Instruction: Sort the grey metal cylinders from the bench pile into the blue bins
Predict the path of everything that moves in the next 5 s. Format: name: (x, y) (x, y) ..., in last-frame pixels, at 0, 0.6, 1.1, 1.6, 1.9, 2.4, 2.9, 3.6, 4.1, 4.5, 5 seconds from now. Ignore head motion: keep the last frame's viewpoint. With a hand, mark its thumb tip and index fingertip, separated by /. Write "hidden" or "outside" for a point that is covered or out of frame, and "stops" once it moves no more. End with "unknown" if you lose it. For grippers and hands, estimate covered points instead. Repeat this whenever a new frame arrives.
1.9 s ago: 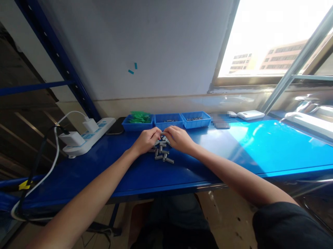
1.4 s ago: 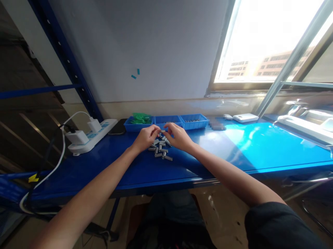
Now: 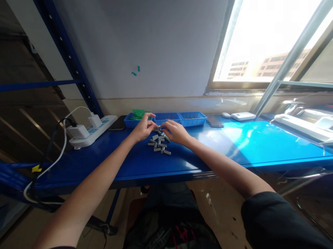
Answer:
grey metal cylinder: (159, 127) (175, 99) hidden hidden hidden hidden hidden hidden hidden hidden hidden
grey metal cylinder: hidden hidden (157, 125) (164, 113) (176, 108) hidden hidden hidden hidden hidden hidden
grey metal cylinder: hidden hidden hidden hidden hidden hidden hidden (163, 128) (166, 116) hidden hidden
left hand: (158, 126)/(155, 118) (155, 132)/(157, 129) (156, 125)/(152, 122) (156, 125)/(157, 123) (157, 135)/(158, 133) (158, 133)/(157, 133) (159, 123)/(157, 124) (161, 128)/(160, 130) (161, 126)/(160, 129) (157, 135)/(155, 134) (162, 129)/(160, 127)
right hand: (164, 130)/(162, 127) (179, 99)/(179, 98) (161, 130)/(158, 125) (167, 116)/(167, 114) (180, 108)/(181, 107) (162, 131)/(161, 128) (160, 127)/(162, 126) (170, 125)/(170, 121) (170, 119)/(168, 116) (180, 114)/(184, 107) (163, 132)/(162, 128)

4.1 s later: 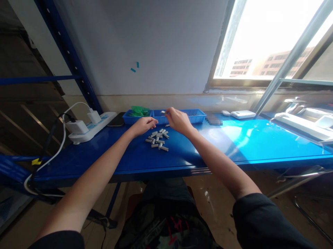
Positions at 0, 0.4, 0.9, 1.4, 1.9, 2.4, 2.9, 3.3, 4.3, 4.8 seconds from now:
grey metal cylinder: hidden hidden (158, 125) (207, 84) hidden hidden hidden hidden hidden hidden
grey metal cylinder: hidden hidden hidden hidden hidden (168, 101) (175, 112) hidden hidden hidden
grey metal cylinder: hidden hidden hidden hidden hidden hidden hidden hidden (158, 126) (195, 90)
left hand: (158, 122)/(157, 125) (155, 131)/(153, 131) (159, 125)/(158, 123) (158, 133)/(155, 133) (153, 130)/(152, 130) (156, 123)/(154, 124) (157, 136)/(157, 135) (158, 124)/(156, 126) (161, 127)/(155, 124) (162, 129)/(161, 129)
right hand: (167, 115)/(166, 112) (178, 111)/(182, 104) (160, 128)/(159, 124) (192, 93)/(190, 85) (156, 131)/(156, 125) (171, 105)/(170, 101) (175, 112)/(179, 112) (160, 124)/(160, 122) (160, 129)/(161, 127) (192, 95)/(187, 91)

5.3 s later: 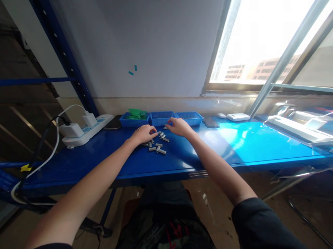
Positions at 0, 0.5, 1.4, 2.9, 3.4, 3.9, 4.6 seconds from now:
grey metal cylinder: (158, 133) (162, 116) hidden hidden hidden hidden hidden
grey metal cylinder: hidden hidden hidden (154, 137) (154, 133) (169, 98) hidden
left hand: (158, 134)/(156, 133) (157, 124)/(158, 127) (159, 129)/(158, 126) (152, 135)/(153, 135) (153, 132)/(153, 133) (159, 154)/(163, 138) (172, 134)/(171, 132)
right hand: (166, 126)/(168, 124) (162, 118)/(164, 121) (160, 132)/(160, 130) (169, 116)/(172, 113) (155, 136)/(155, 133) (170, 103)/(171, 100) (176, 130)/(173, 130)

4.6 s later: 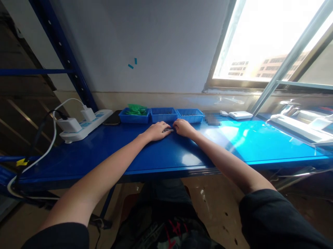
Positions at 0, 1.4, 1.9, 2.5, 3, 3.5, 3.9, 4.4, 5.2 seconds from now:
grey metal cylinder: hidden hidden (163, 121) (171, 98) hidden hidden hidden hidden hidden
grey metal cylinder: hidden hidden hidden hidden (157, 122) (168, 105) hidden hidden hidden
left hand: (172, 131)/(172, 129) (165, 130)/(165, 130) (162, 119)/(161, 123) (155, 128)/(157, 127) (156, 123)/(157, 124) (155, 129)/(152, 129) (155, 130)/(154, 130) (156, 123)/(156, 125) (161, 121)/(160, 120)
right hand: (177, 127)/(173, 127) (173, 129)/(171, 131) (164, 124)/(164, 121) (171, 99)/(174, 97) (157, 125)/(157, 123) (169, 105)/(170, 104) (159, 125)/(158, 124) (158, 124)/(157, 122) (164, 124)/(163, 122)

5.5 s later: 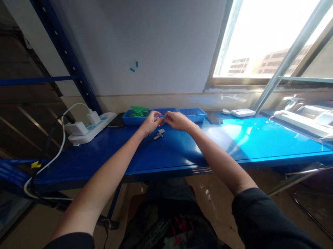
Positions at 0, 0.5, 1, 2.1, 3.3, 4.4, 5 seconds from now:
grey metal cylinder: (162, 118) (168, 114) hidden hidden hidden hidden hidden
grey metal cylinder: hidden hidden hidden hidden (156, 136) (181, 86) hidden
grey metal cylinder: hidden hidden hidden hidden (149, 132) hidden (158, 111)
left hand: (164, 117)/(161, 115) (159, 128)/(159, 129) (160, 122)/(158, 120) (159, 123)/(158, 120) (158, 126)/(154, 123) (155, 135)/(153, 134) (157, 114)/(155, 108)
right hand: (166, 121)/(164, 119) (171, 115)/(173, 113) (162, 123)/(161, 121) (162, 126)/(161, 123) (176, 98)/(173, 93) (177, 95)/(172, 88) (162, 111)/(160, 110)

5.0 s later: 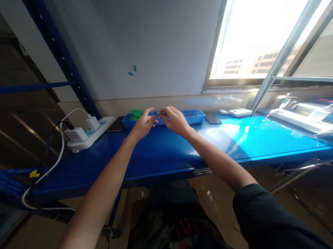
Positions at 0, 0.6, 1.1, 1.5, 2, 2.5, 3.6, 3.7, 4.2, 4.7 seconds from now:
blue plastic bin of metal cylinders: (160, 119) (160, 119) (172, 119) (178, 126) (175, 123) (175, 119) (166, 120) (166, 119) (161, 119) (167, 120)
blue plastic bin of small dark metal parts: (193, 116) (194, 116) (196, 117) (195, 117) (191, 117) (185, 120) (186, 122) (187, 122) stops
left hand: (157, 117)/(155, 110) (166, 130)/(166, 125) (170, 119)/(165, 120) (175, 136)/(168, 127) (167, 127)/(167, 122) (167, 127)/(173, 124) (164, 128)/(165, 114) (163, 128)/(164, 114) (166, 130)/(163, 116) (166, 131)/(166, 116)
right hand: (162, 114)/(160, 112) (177, 118)/(183, 119) (198, 113)/(201, 119) (201, 117)/(202, 120) (198, 112)/(197, 111) (187, 114)/(187, 115) (192, 122)/(190, 116) (191, 124)/(194, 114) (190, 179)/(192, 154) (189, 133)/(200, 120)

